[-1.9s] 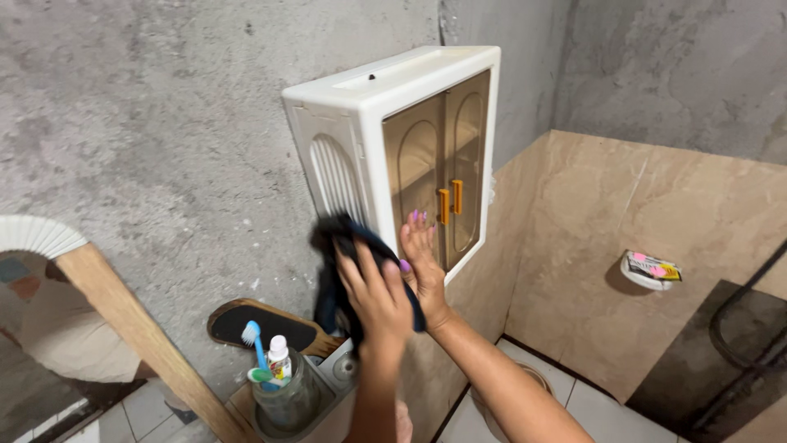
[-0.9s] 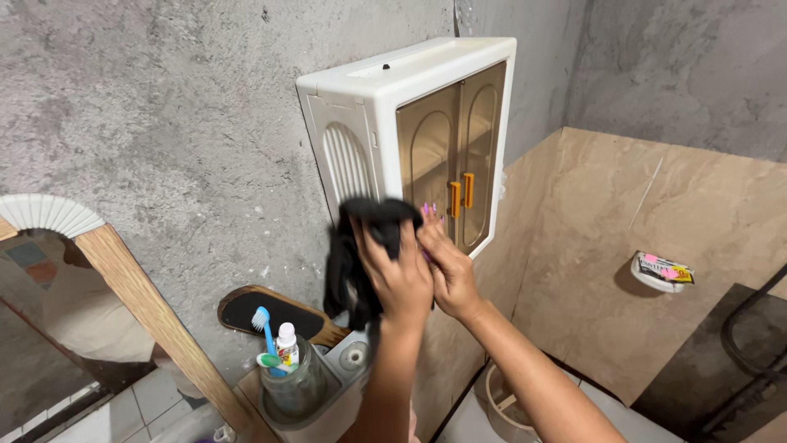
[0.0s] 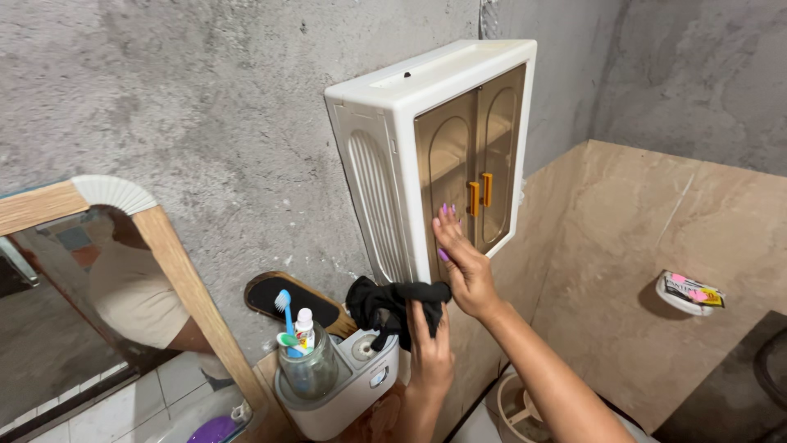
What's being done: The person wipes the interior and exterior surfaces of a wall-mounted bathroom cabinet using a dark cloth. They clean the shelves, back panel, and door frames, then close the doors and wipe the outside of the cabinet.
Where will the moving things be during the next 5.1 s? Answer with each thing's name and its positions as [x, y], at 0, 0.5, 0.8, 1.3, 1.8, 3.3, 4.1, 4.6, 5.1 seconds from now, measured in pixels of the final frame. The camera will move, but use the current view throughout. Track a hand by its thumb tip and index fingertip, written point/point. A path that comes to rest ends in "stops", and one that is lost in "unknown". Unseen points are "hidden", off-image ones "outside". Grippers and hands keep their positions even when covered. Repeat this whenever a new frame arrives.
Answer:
dark cloth: [391, 305] [372, 183] [362, 208] [384, 303] [424, 318] [460, 238] [443, 265] [465, 276] [484, 318]
left hand: [436, 332]/[441, 303] [415, 177]/[390, 135] [390, 196]/[366, 157] [429, 291]/[395, 265] [461, 335]/[471, 323] [485, 115]/[503, 65] unknown
right hand: [444, 252]/[435, 221] [444, 260]/[436, 228] [436, 262]/[427, 226] [434, 261]/[430, 222] [440, 262]/[432, 226] [424, 262]/[429, 238] [434, 274]/[439, 255] [456, 295]/[448, 280] [490, 338]/[479, 320]

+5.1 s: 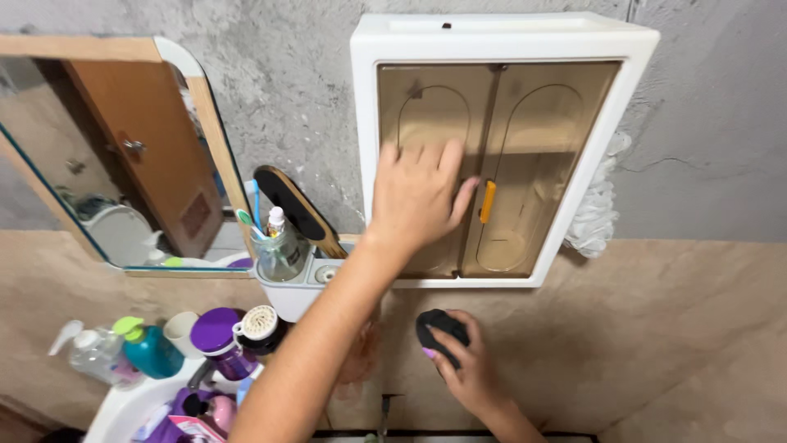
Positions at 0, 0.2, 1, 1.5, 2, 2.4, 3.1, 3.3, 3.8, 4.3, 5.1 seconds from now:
dark cloth: [440, 332] [454, 334] [590, 122] [559, 148] [529, 155] [552, 121] [599, 106] [602, 155] [576, 96] [564, 226] [538, 245]
left hand: [470, 177]/[452, 149] [468, 199]/[447, 192] [479, 211]/[497, 181] [485, 213]/[487, 183] [485, 213]/[478, 187] [484, 212]/[477, 179] [481, 215]/[481, 175] stops
right hand: [432, 353]/[432, 330] [440, 346]/[447, 323] [536, 138]/[551, 98] [519, 163]/[503, 132] [484, 176]/[472, 146] [508, 148]/[505, 108] [559, 132]/[549, 86] [566, 167]/[565, 115] [543, 124]/[526, 71] [530, 230]/[539, 191] [524, 263]/[518, 223]

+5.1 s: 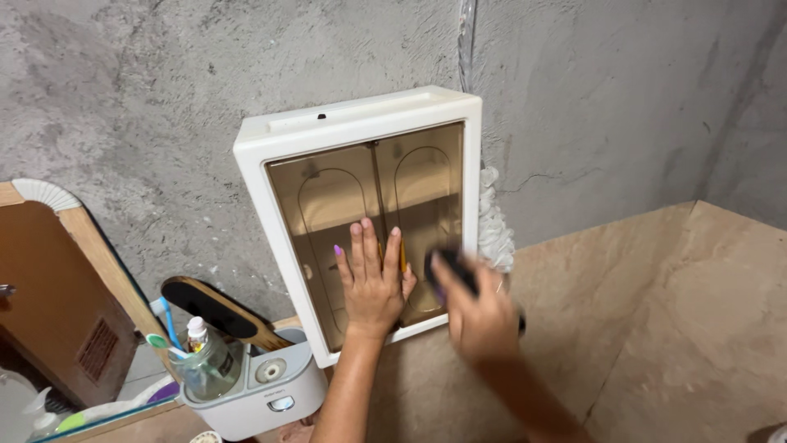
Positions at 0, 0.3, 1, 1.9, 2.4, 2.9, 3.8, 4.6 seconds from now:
dark cloth: [457, 273] [454, 150] [453, 214] [446, 187] [449, 148] [468, 235] [458, 302] [457, 327]
left hand: [405, 261]/[393, 227] [406, 261]/[381, 227] [403, 262]/[386, 226] [409, 259]/[375, 230] [410, 258]/[380, 227] [408, 257]/[390, 224] stops
right hand: [452, 292]/[436, 259] [403, 186]/[401, 143] [431, 234]/[406, 205] [429, 214]/[400, 185] [422, 172]/[390, 142] [448, 250]/[428, 220] [442, 325]/[417, 296] [442, 336]/[437, 301]

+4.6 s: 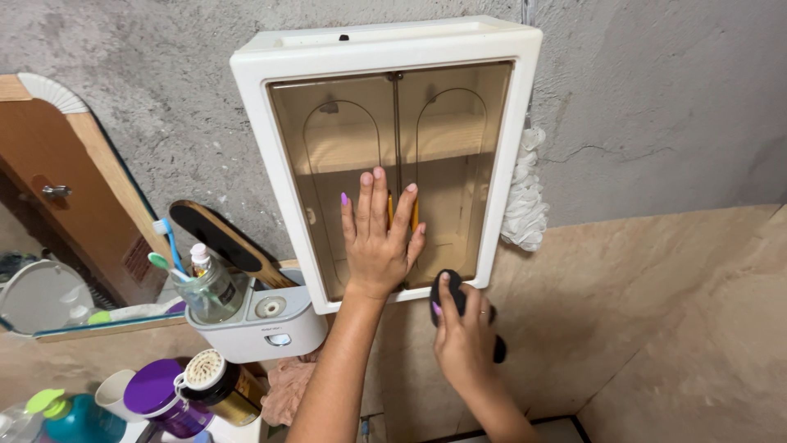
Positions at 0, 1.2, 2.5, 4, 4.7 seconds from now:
dark cloth: [460, 305] [466, 301] [428, 306] [431, 307] [455, 275]
left hand: [421, 221]/[410, 183] [422, 242]/[414, 208] [421, 245]/[414, 211] [417, 246]/[413, 215] [398, 241]/[413, 213]
right hand: [442, 310]/[443, 274] [456, 307]/[450, 275] [428, 305]/[427, 270] [432, 282]/[427, 258] [427, 283]/[424, 267]

